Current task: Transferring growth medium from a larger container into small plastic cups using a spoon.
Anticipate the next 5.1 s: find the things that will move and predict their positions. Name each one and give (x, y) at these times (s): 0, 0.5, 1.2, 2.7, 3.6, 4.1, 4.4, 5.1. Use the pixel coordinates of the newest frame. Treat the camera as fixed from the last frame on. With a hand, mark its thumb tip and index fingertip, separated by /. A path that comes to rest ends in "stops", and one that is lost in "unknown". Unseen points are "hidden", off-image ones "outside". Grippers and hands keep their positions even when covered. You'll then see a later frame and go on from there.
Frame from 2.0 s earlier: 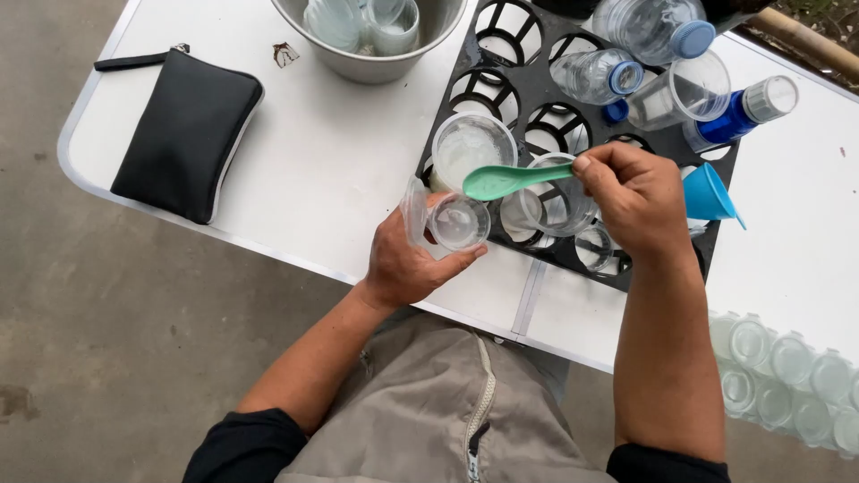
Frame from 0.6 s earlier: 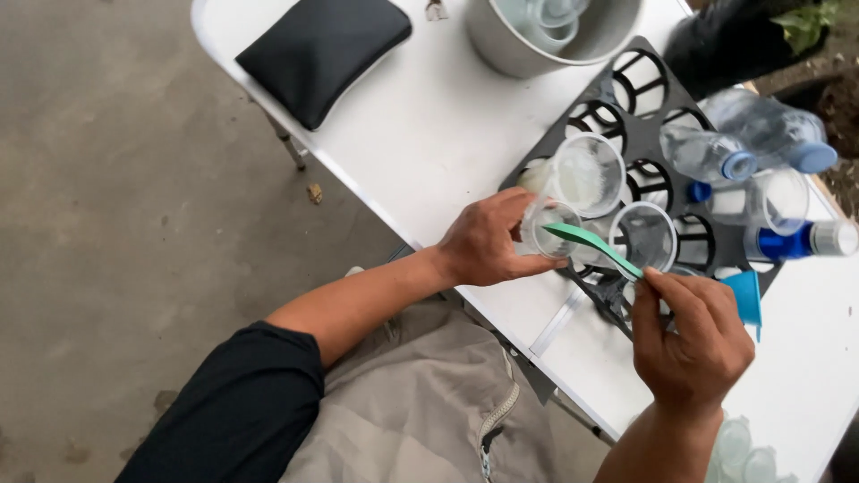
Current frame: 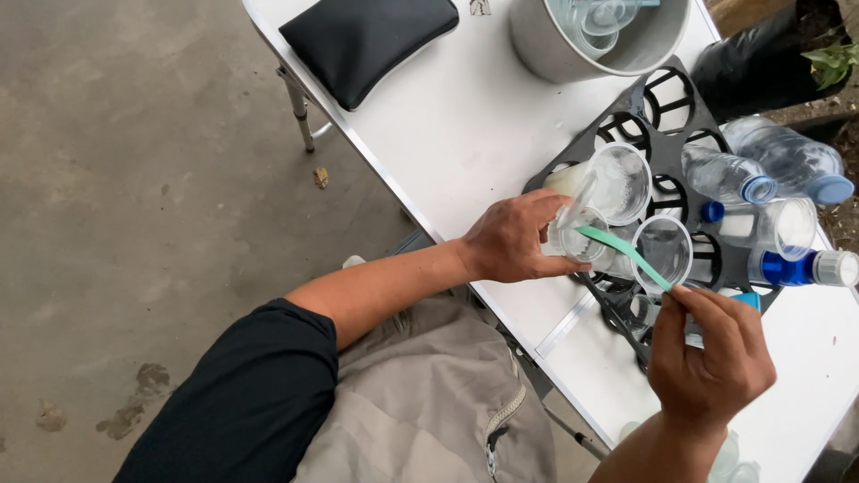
green plastic spoon: (619, 244) (607, 247) (652, 343) (658, 368) (660, 357) (666, 362) (656, 362) (660, 367)
small clear cup with hinged lid: (578, 233) (583, 240) (605, 322) (612, 340) stops
left hand: (585, 270)/(578, 219) (595, 274)/(556, 241) (602, 351)/(626, 306) (607, 365)/(627, 322) stops
right hand: (675, 289)/(679, 291) (655, 289)/(652, 294) (654, 358)/(653, 360) (664, 388)/(661, 388) (663, 377)/(661, 376) (671, 383)/(667, 382) stops

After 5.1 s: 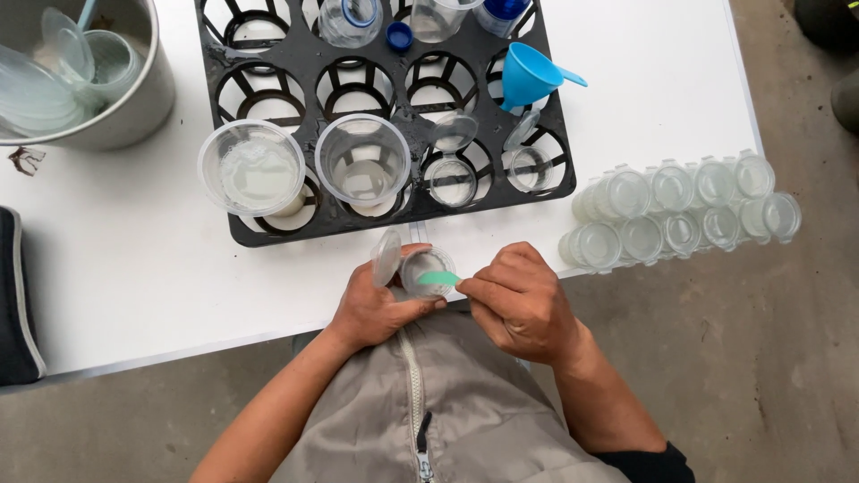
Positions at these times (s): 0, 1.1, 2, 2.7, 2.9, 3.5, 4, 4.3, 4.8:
green plastic spoon: (447, 279) (444, 279) (438, 271) (443, 267) (453, 268) (452, 270) (454, 275) (468, 275) (482, 252)
right hand: (465, 286)/(461, 292) (463, 286)/(459, 292) (459, 281)/(453, 287) (465, 279)/(458, 283) (472, 279)/(465, 284) (471, 281)/(463, 285) (476, 286)/(468, 291) (499, 285)/(490, 295) (521, 273)/(517, 271)

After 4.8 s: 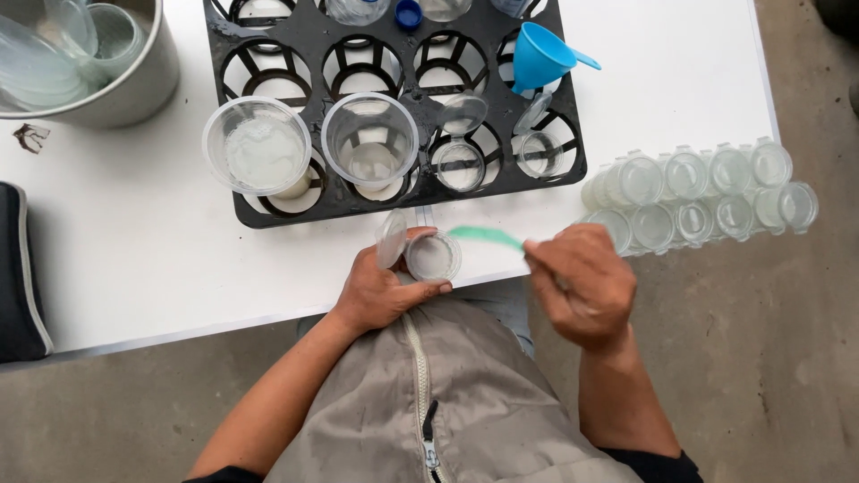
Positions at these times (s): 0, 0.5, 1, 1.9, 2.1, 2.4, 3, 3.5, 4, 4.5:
green plastic spoon: (489, 235) (479, 173) stops
left hand: (447, 285)/(430, 229) (445, 285)/(429, 229) (444, 287)/(432, 228) (413, 274)/(410, 240) (410, 267)/(410, 238) (413, 262)/(415, 240) (398, 249)/(412, 241) (414, 253)/(416, 241) (412, 255)/(414, 243) (417, 239)/(415, 246)
right hand: (528, 256)/(524, 254) (493, 184)/(496, 171) (455, 236)/(446, 221) (449, 261)/(448, 241) (456, 254)/(453, 241) (463, 221)/(465, 182) (459, 271)/(447, 256) (451, 263)/(446, 249) (445, 243)/(439, 247) (437, 237)/(443, 245)

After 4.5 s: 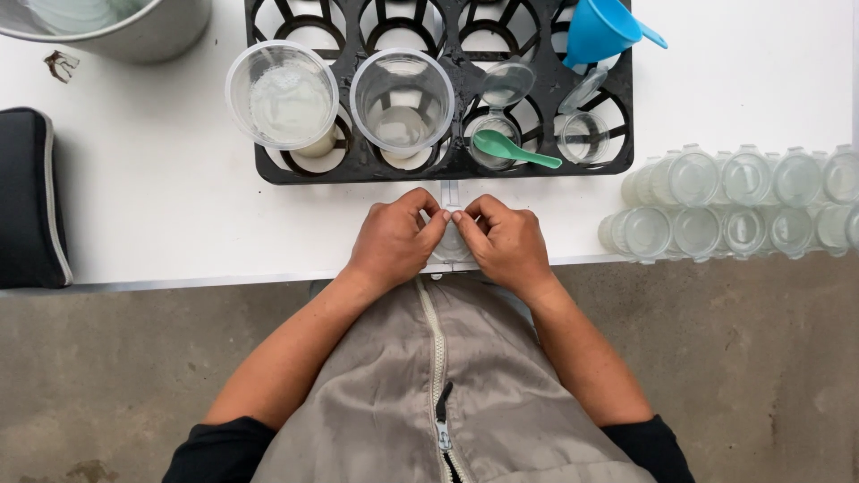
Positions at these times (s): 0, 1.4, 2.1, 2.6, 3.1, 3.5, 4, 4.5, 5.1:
small clear cup with hinged lid: (452, 236) (448, 238) (449, 236) (449, 238) (452, 239) (454, 248) (513, 285) (855, 250) (821, 223)
left hand: (439, 214)/(436, 221) (418, 234)/(436, 226) (419, 233)/(437, 223) (420, 232)/(437, 223) (422, 234)/(436, 224) (430, 237)/(441, 225) (508, 253)/(524, 236) (473, 235)/(484, 213) (457, 233)/(468, 211)
right hand: (460, 214)/(465, 223) (442, 222)/(467, 221) (437, 245)/(459, 216) (469, 228)/(457, 218) (442, 225)/(462, 221) (464, 226)/(467, 222) (541, 279)/(539, 290) outside/(846, 289) (833, 247)/(803, 258)

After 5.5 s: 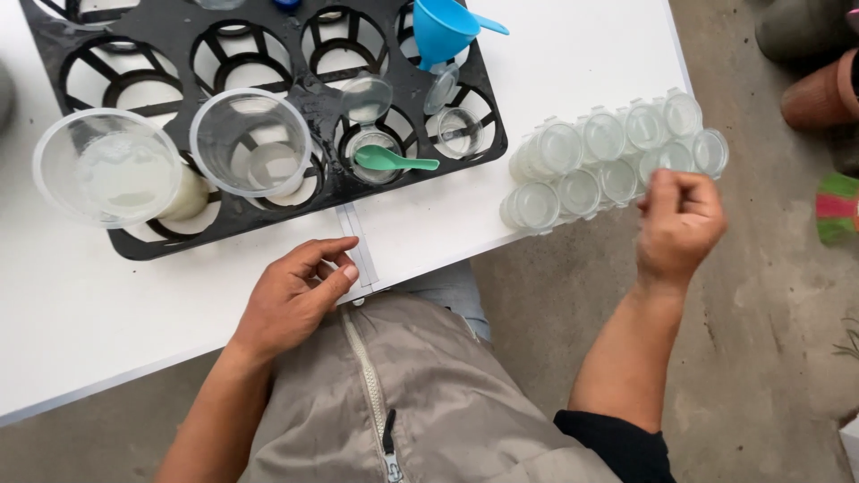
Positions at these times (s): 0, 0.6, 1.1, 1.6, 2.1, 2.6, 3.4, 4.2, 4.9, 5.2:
green plastic spoon: (391, 161) (391, 161) (391, 161) (391, 161) (394, 163) (406, 159) (295, 128) (299, 108) (362, 11) (369, 22)
small clear cup with hinged lid: (455, 133) (455, 133) (474, 119) (344, 293) (303, 287) (229, 290) (158, 310) (162, 308) stops
large clear cup, nearly empty: (255, 148) (255, 148) (255, 148) (255, 148) (255, 148) (255, 148) (255, 148) (271, 120) (335, 18) (343, 27)
left hand: (351, 270)/(359, 244) (338, 281)/(341, 253) (348, 286)/(358, 254) (358, 323)/(336, 252) (330, 319)/(287, 263) (273, 304)/(198, 262) (207, 313)/(100, 295) (212, 314)/(112, 292) stops
right hand: (664, 171)/(658, 188) (468, 117)/(457, 113) (502, 94)/(496, 98) (330, 267)/(334, 275) (436, 155)/(448, 139) (432, 156)/(430, 152) (313, 111)/(301, 126) (310, 92)/(295, 80) outside (383, 5)/(384, 8)

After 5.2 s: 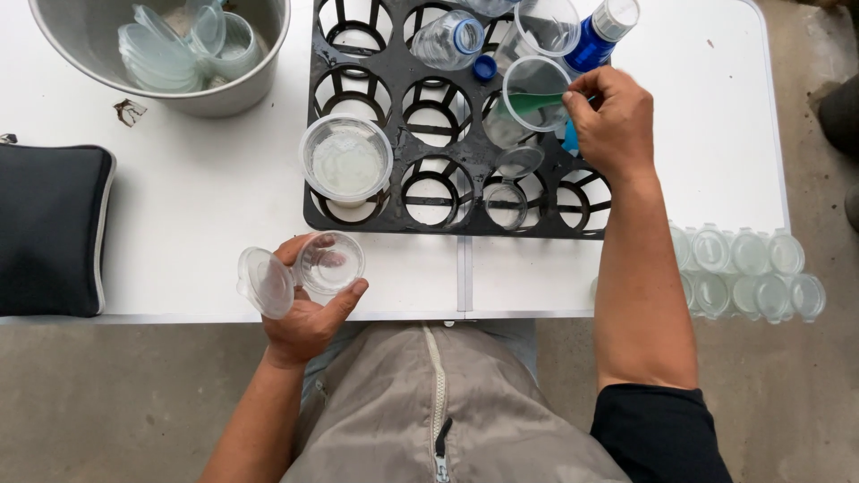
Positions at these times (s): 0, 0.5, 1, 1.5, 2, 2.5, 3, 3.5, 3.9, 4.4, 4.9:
green plastic spoon: (540, 101) (470, 105) (365, 159) (386, 150) (483, 155) (480, 186) (479, 181) (477, 186) (472, 190) (489, 187) (463, 215)
small clear cup with hinged lid: (330, 264) (325, 257) (326, 215) (346, 210) (436, 213) (444, 227) (423, 230) (402, 226) (405, 226) (415, 230) (418, 232)
large clear cup of whitish growth medium: (346, 160) (346, 160) (346, 157) (367, 148) (462, 156) (463, 185) stops
left hand: (360, 283)/(312, 240) (356, 273)/(312, 232) (359, 242)/(315, 195) (382, 247)/(340, 187) (461, 253)/(433, 181) (470, 264)/(442, 207) (450, 261)/(414, 204) (432, 254)/(392, 197) (434, 254)/(394, 198) (443, 257)/(406, 203) (443, 257)/(410, 201)
right hand: (569, 94)/(569, 96) (532, 95)/(539, 95) (389, 141)/(387, 141) (414, 133)/(410, 135) (509, 136)/(522, 148) (504, 178)/(502, 180) (525, 174)/(523, 173) (523, 177)/(523, 174) (517, 179)/(514, 178) (547, 176)/(547, 174) (520, 212)/(521, 207)

